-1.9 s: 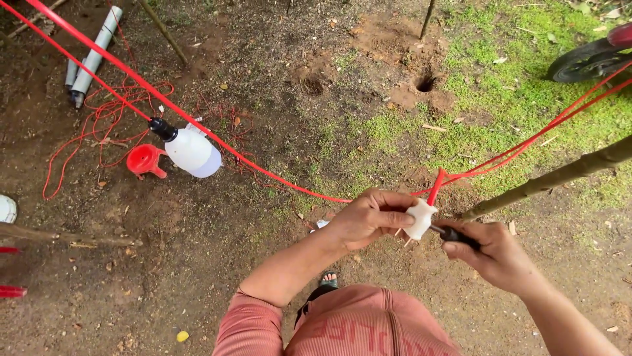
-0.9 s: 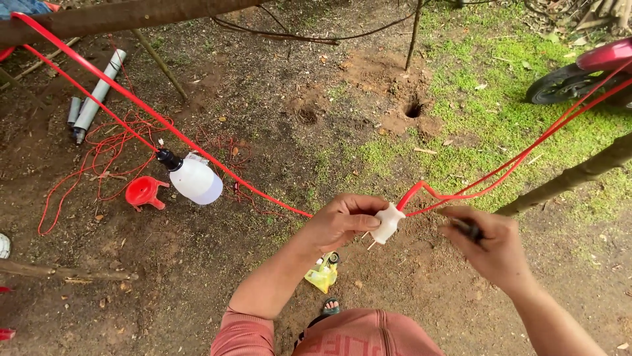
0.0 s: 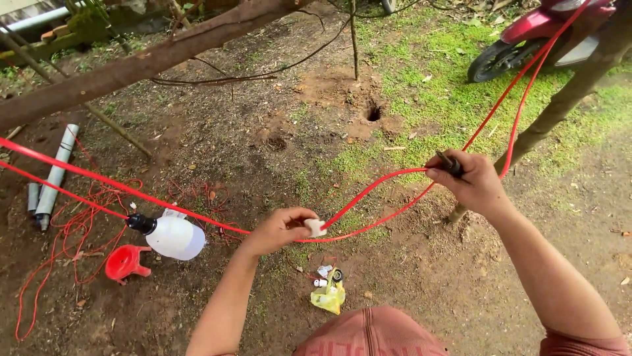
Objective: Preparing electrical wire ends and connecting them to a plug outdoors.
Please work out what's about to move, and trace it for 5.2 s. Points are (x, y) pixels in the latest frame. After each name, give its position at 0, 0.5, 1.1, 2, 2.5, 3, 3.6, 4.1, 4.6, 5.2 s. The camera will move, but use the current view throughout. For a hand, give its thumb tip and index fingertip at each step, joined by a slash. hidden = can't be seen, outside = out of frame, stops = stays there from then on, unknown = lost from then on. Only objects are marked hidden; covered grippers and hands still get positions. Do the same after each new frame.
white electrical plug: (315, 228) (351, 160) (347, 200) (192, 220) hidden hidden (251, 171) (231, 237) (221, 273) (220, 266)
black-handled screwdriver: (451, 165) (460, 147) (415, 168) (377, 174) hidden hidden (271, 113) (268, 226) (289, 242) (285, 242)
thick red electrical cable: (351, 234) (322, 242) (316, 240) (53, 276) hidden hidden (166, 263) (174, 252) (164, 262) (173, 252)
left hand: (312, 233)/(316, 218) (184, 210)/(185, 203) (22, 142)/outside outside (27, 197)/(16, 172) (129, 98)/(100, 64) (256, 127)/(266, 126) (262, 240)/(266, 223) (262, 281)/(273, 256) (260, 277)/(262, 269)
right hand: (432, 179)/(434, 170) (443, 152)/(448, 150) (407, 178)/(407, 172) (345, 159)/(343, 152) unknown

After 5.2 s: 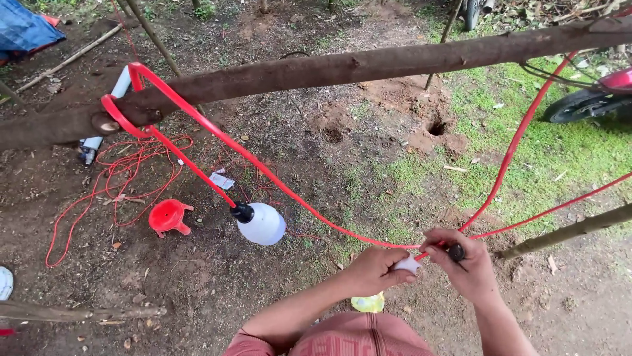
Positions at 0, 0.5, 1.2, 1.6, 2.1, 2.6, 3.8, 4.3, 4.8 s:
white electrical plug: (407, 265) (423, 244) (376, 170) (376, 170) (376, 170) (376, 170) (376, 170) (376, 170) hidden
black-handled screwdriver: (455, 253) (439, 241) (462, 241) (401, 247) (380, 243) (356, 278) (127, 166) outside outside
thick red electrical cable: (360, 238) (335, 232) (382, 239) (350, 237) (310, 150) (249, 166) outside outside outside
white light bulb with black socket: (261, 223) (261, 223) (261, 223) (261, 223) (193, 240) (144, 246) outside outside outside
left hand: (413, 282)/(407, 272) (397, 265)/(404, 231) (322, 223)/(332, 211) (169, 186)/(141, 173) (163, 132)/(167, 120) (133, 103)/(133, 83) outside/(15, 106) outside outside
right hand: (426, 252)/(426, 236) (416, 239)/(417, 223) (436, 239)/(436, 228) (381, 246)/(375, 227) (353, 238)/(349, 229) (315, 274)/(309, 233) (97, 160)/(109, 141) outside outside/(2, 145)

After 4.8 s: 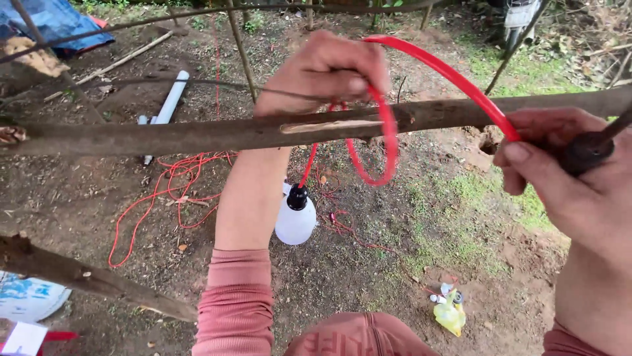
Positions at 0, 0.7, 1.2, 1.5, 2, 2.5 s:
black-handled screwdriver: (591, 148) (150, 81) (119, 128) (146, 139) (326, 292) (323, 282)
thick red electrical cable: (454, 79) (352, 125) (319, 131) (311, 106) (327, 104) (347, 93)
white light bulb with black socket: (295, 218) (205, 224) (187, 249) (237, 251) (250, 250) (320, 298)
left hand: (367, 84)/(381, 91) (88, 95)/(90, 89) (131, 148)/(133, 147) (180, 168)/(190, 171) (234, 213)/(240, 212) (289, 239)/(294, 239)
right hand: (509, 150)/(505, 122) (177, 98)/(162, 81) (162, 116)/(160, 120) (182, 127)/(185, 121) (296, 268)/(290, 251) (309, 289)/(305, 272)

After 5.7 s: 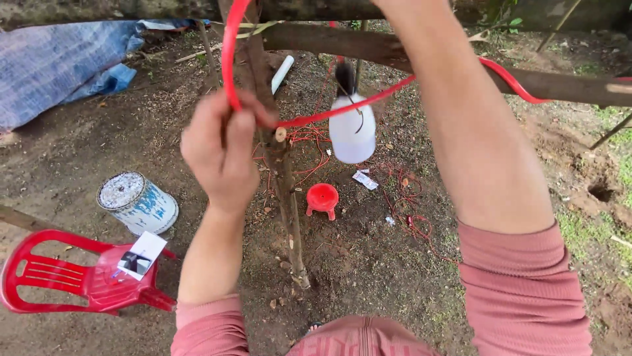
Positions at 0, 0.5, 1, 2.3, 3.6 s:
black-handled screwdriver: hidden (510, 211) (548, 287) (447, 271) outside
thick red electrical cable: (346, 109) (343, 101) hidden (339, 98) (309, 131)
white light bulb with black socket: (352, 126) (305, 204) (335, 196) (422, 289) (347, 197)
left hand: (242, 109)/(259, 104) (247, 20)/(259, 29) unknown

